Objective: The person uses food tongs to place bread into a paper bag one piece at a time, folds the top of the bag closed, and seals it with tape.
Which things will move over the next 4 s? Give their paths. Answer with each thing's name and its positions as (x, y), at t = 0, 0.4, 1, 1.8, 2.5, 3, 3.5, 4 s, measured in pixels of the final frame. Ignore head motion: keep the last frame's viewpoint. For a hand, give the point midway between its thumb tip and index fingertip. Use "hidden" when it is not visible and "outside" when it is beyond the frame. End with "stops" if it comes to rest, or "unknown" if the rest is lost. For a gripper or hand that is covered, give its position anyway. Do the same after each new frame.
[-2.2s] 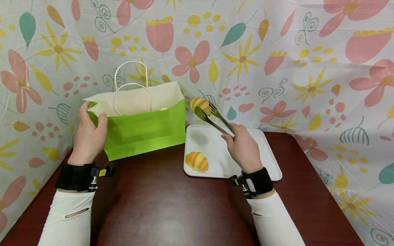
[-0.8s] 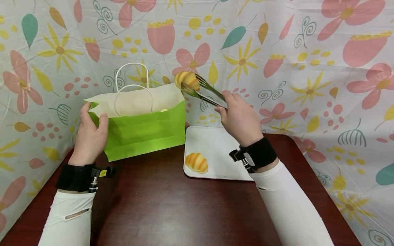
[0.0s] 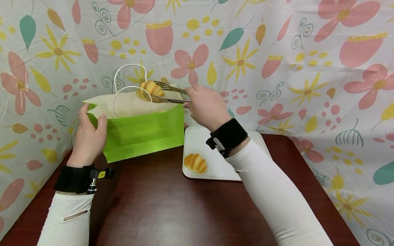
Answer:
metal food tongs: (172, 95) (160, 100) (149, 104) (141, 108) (143, 107) (148, 102) (152, 96) (166, 87)
striped yellow croissant: (150, 92) (138, 103) (127, 110) (124, 115) stops
right hand: (192, 101) (178, 101) (162, 104) (157, 112) (158, 110) (162, 107) (168, 97) (185, 89)

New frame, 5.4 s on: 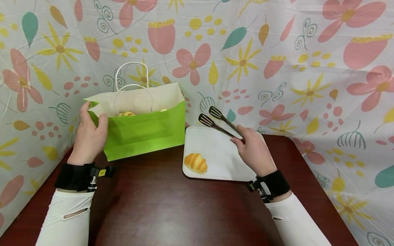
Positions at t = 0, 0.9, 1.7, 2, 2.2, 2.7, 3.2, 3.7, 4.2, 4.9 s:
metal food tongs: (225, 126) (219, 159) (215, 168) (215, 169) (215, 169) (216, 170) (215, 169) (215, 169) (217, 166) (218, 162)
striped yellow croissant: (196, 163) (196, 163) (196, 163) (196, 162) (196, 163) (196, 162) (196, 162) (196, 162) (197, 159) (197, 154)
right hand: (241, 133) (235, 164) (231, 172) (231, 173) (231, 174) (232, 176) (232, 175) (232, 174) (233, 172) (235, 168)

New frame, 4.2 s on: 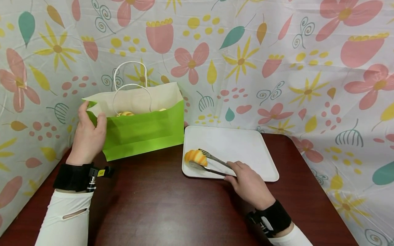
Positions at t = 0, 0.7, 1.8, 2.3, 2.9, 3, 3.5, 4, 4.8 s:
metal food tongs: (215, 165) (217, 160) (216, 130) (208, 108) (187, 94) (183, 94) (176, 97) (173, 99) (174, 101)
striped yellow croissant: (196, 158) (196, 153) (193, 121) (183, 98) (164, 89) (161, 89) (155, 95) (156, 97) (160, 103)
right hand: (232, 171) (234, 166) (235, 137) (228, 115) (207, 102) (204, 100) (193, 101) (192, 105) (194, 107)

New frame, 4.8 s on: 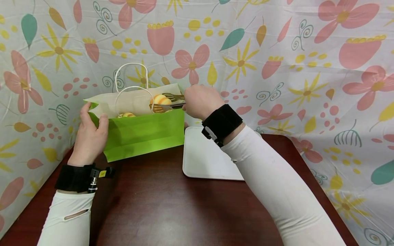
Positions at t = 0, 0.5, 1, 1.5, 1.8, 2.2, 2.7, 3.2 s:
metal food tongs: (175, 102) (175, 103) (174, 102) (180, 100) (198, 88) (231, 96) (265, 120) (286, 149)
striped yellow croissant: (161, 104) (161, 104) (158, 105) (169, 107) stops
right hand: (195, 108) (194, 108) (193, 110) (199, 108) (217, 95) (250, 104) (282, 129) (302, 159)

